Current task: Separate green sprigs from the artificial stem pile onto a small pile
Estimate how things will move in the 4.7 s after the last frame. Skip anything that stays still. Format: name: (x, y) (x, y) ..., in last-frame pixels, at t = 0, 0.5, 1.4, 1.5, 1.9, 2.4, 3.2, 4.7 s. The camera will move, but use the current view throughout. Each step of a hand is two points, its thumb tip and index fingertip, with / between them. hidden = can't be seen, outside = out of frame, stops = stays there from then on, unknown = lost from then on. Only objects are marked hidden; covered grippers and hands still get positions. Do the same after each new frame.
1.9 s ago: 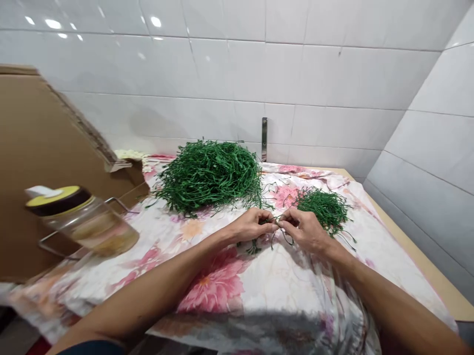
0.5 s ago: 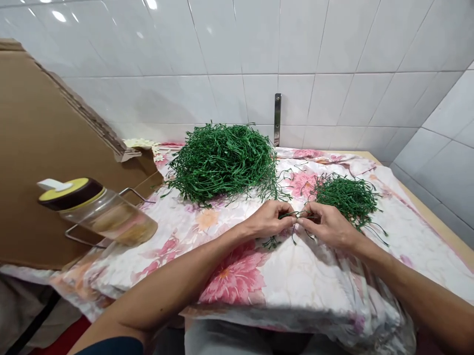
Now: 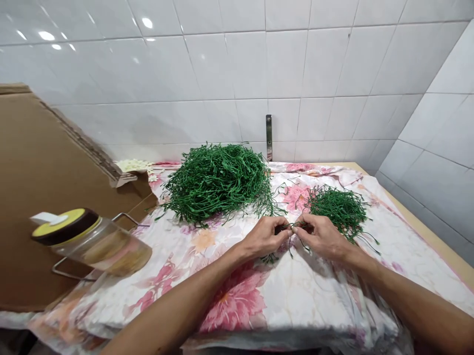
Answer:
bunch of green artificial stems: (281, 244) (286, 241) (285, 238) (284, 239) (284, 239) (281, 232) (277, 238) (281, 233)
green artificial sprig: hidden hidden hidden hidden (300, 233) (310, 215) hidden hidden
left hand: (290, 233)/(289, 237) (297, 232)/(292, 237) (293, 230)/(294, 233) (294, 228)/(294, 231) (291, 224)/(289, 230) (290, 219)/(287, 226) (295, 220)/(289, 226) (293, 221)/(292, 224)
right hand: (296, 230)/(298, 234) (298, 225)/(305, 235) (298, 231)/(299, 234) (298, 230)/(298, 233) (295, 228)/(298, 233) (311, 207)/(314, 213) (291, 229)/(292, 222) (311, 210)/(313, 215)

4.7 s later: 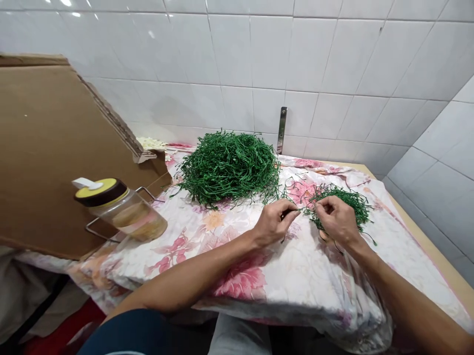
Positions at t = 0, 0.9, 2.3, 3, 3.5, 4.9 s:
right hand: (317, 205)/(318, 210) (311, 209)/(310, 213) (302, 217)/(300, 213) (303, 219)/(307, 221) (301, 219)/(300, 221) (299, 216)/(300, 219)

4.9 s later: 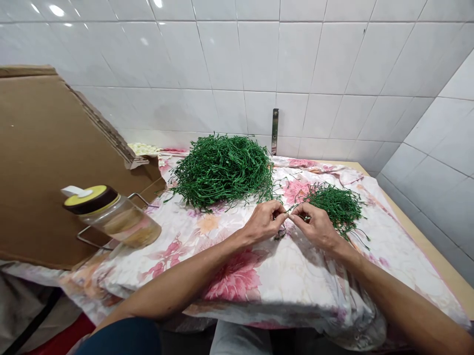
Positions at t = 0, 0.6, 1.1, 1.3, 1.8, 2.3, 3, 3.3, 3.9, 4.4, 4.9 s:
bunch of green artificial stems: (282, 223) (284, 224) (285, 224) (287, 221) (279, 222) (275, 221) (279, 224) (278, 225) (284, 216) (267, 207) (279, 216)
green artificial sprig: hidden hidden hidden (295, 210) (284, 225) (320, 196) hidden hidden hidden hidden hidden
left hand: (286, 215)/(285, 219) (287, 219)/(285, 222) (286, 217)/(285, 220) (286, 216)/(286, 219) (278, 208)/(281, 211) (289, 208)/(282, 212) (291, 212)/(285, 215) (291, 211)/(285, 216) (287, 215)/(287, 219) (273, 190)/(271, 195) (286, 203)/(283, 210)
right hand: (291, 216)/(292, 219) (295, 218)/(296, 221) (296, 217)/(295, 220) (294, 216)/(294, 219) (287, 223)/(288, 227) (323, 193)/(320, 189) (292, 214)/(291, 214) (290, 214)/(289, 214) (294, 217)/(293, 221) (296, 212)/(293, 212) (301, 206)/(301, 198)

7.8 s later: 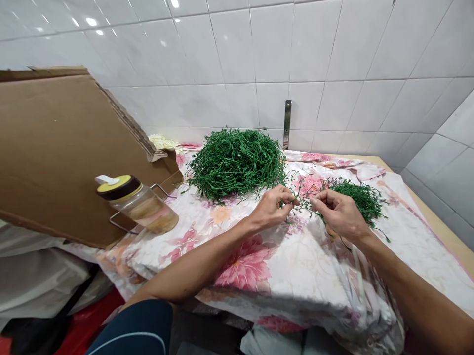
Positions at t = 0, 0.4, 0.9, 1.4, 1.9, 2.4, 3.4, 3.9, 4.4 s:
bunch of green artificial stems: (298, 206) (292, 211) (293, 210) (296, 211) (299, 213) (300, 215) (299, 221) (299, 218) (300, 217)
left hand: (292, 206)/(299, 207) (304, 206)/(291, 210) (301, 201)/(292, 208) (298, 203)/(290, 209) (302, 211)/(297, 213) (299, 210)/(298, 213) (307, 212)/(297, 214) (299, 212)/(295, 219) (298, 215)/(294, 221)
right hand: (310, 201)/(314, 208) (307, 206)/(309, 209) (306, 207)/(309, 211) (313, 203)/(313, 207) (308, 212)/(304, 208) (305, 208)/(306, 214) (305, 214)/(307, 218) (306, 216)/(305, 218) (307, 217)/(306, 220)

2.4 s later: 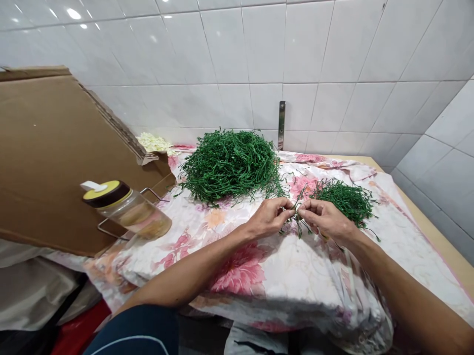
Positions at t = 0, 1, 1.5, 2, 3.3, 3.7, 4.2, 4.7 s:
right hand: (299, 211)/(300, 216) (298, 217)/(301, 220) (300, 218)/(299, 221) (301, 219)/(300, 222) (305, 203)/(304, 201) (298, 209)/(298, 211) (299, 210)/(298, 212) (300, 214)/(298, 215)

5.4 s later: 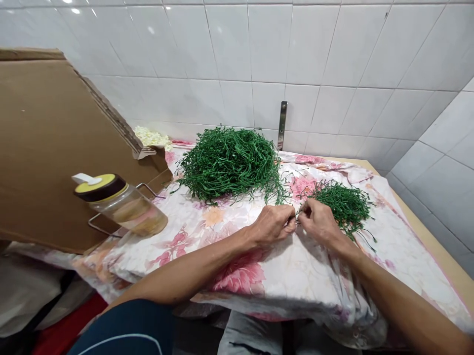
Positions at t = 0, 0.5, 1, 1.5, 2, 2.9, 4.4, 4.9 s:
bunch of green artificial stems: (297, 216) (287, 209) (291, 210) (296, 212) (296, 213) (293, 208) (293, 208) (292, 204)
green artificial sprig: (301, 207) (338, 191) hidden hidden hidden hidden hidden hidden
left hand: (293, 223)/(293, 227) (292, 205)/(286, 214) (295, 207)/(288, 216) (294, 210)/(291, 216) (296, 214)/(290, 216) (297, 216)/(290, 216) (294, 208)/(287, 216) (292, 211)/(286, 217)
right hand: (304, 215)/(303, 216) (340, 183)/(344, 182) (298, 213)/(296, 215) (299, 215)/(302, 220) (296, 213)/(300, 217) (298, 214)/(299, 218) stops

